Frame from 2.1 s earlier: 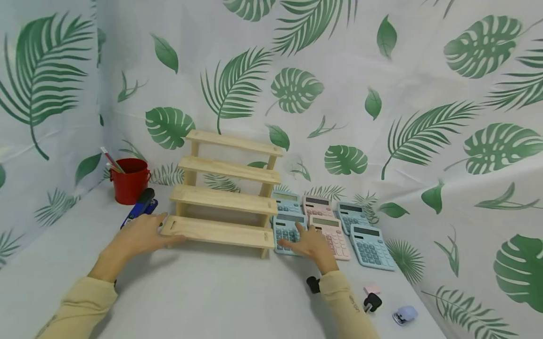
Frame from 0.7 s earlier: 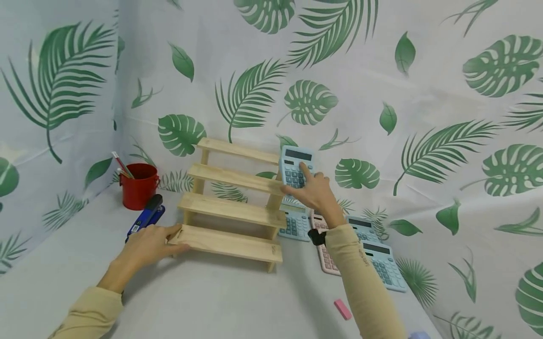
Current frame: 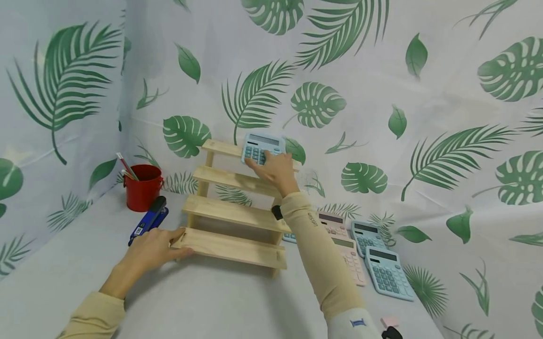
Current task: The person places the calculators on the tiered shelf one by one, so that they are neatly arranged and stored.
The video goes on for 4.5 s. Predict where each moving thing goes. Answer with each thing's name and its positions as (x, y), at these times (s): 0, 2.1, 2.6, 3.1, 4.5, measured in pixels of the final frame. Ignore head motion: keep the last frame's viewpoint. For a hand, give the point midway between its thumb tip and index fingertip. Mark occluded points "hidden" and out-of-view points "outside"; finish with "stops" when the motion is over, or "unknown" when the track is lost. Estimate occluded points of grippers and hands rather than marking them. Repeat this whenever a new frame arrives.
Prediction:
light blue calculator: (262, 151) (238, 145) stops
pink calculator: (348, 259) hidden hidden (334, 221) (278, 152)

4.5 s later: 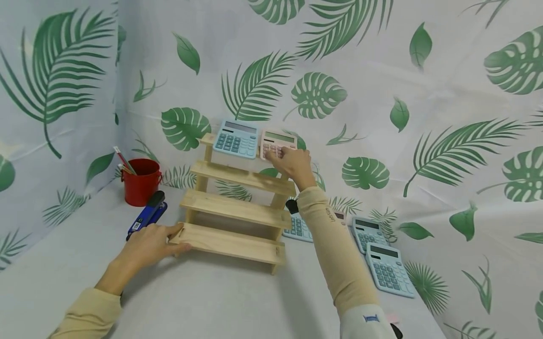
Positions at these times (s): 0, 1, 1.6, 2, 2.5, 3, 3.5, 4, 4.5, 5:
light blue calculator: (389, 270) (389, 270) (389, 270) (386, 267) (366, 234) (307, 204) (272, 188) (254, 178) (234, 172) (223, 168)
right hand: (283, 152) (346, 192) (385, 247) (385, 251) (362, 219) (309, 194) (277, 182) (260, 180) (241, 177) (232, 173)

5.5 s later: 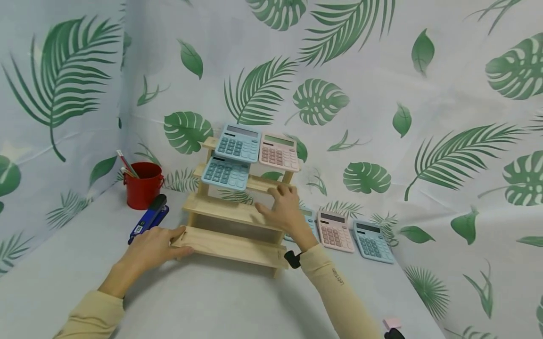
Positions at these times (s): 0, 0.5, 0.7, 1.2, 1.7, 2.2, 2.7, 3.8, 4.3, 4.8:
light blue calculator: (307, 224) (307, 224) (302, 223) (302, 223) (316, 205) (301, 197) (277, 189) (270, 180) stops
right hand: (272, 195) (310, 216) (304, 224) (301, 223) (317, 208) (304, 203) (281, 196) (269, 176) (312, 194) (335, 224)

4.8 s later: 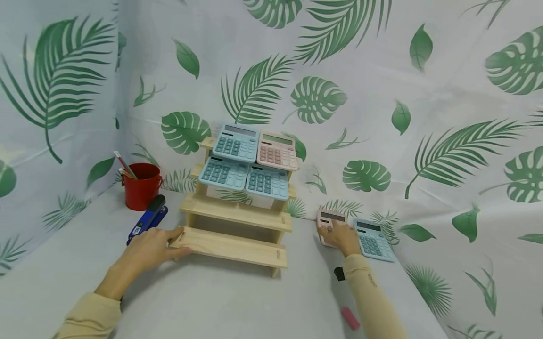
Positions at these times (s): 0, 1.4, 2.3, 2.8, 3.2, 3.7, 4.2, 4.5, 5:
pink calculator: (333, 229) (318, 221) (265, 218) (238, 209) (217, 204) stops
right hand: (335, 223) (323, 225) (269, 225) (243, 218) (223, 210) (244, 219) (328, 216) (356, 225) (371, 238)

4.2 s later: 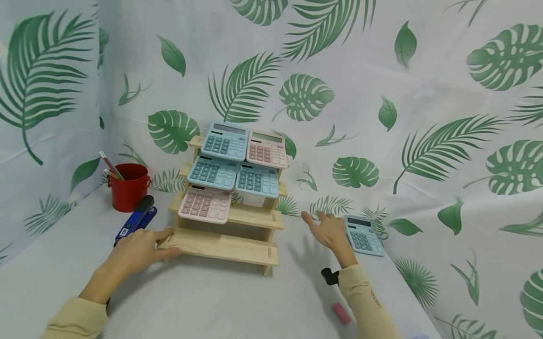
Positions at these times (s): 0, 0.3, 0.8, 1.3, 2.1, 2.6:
light blue calculator: (364, 235) (364, 235) (361, 234) (345, 234) (280, 234) (252, 216)
right hand: (318, 212) (346, 221) (361, 234) (348, 233) (290, 238) (257, 218)

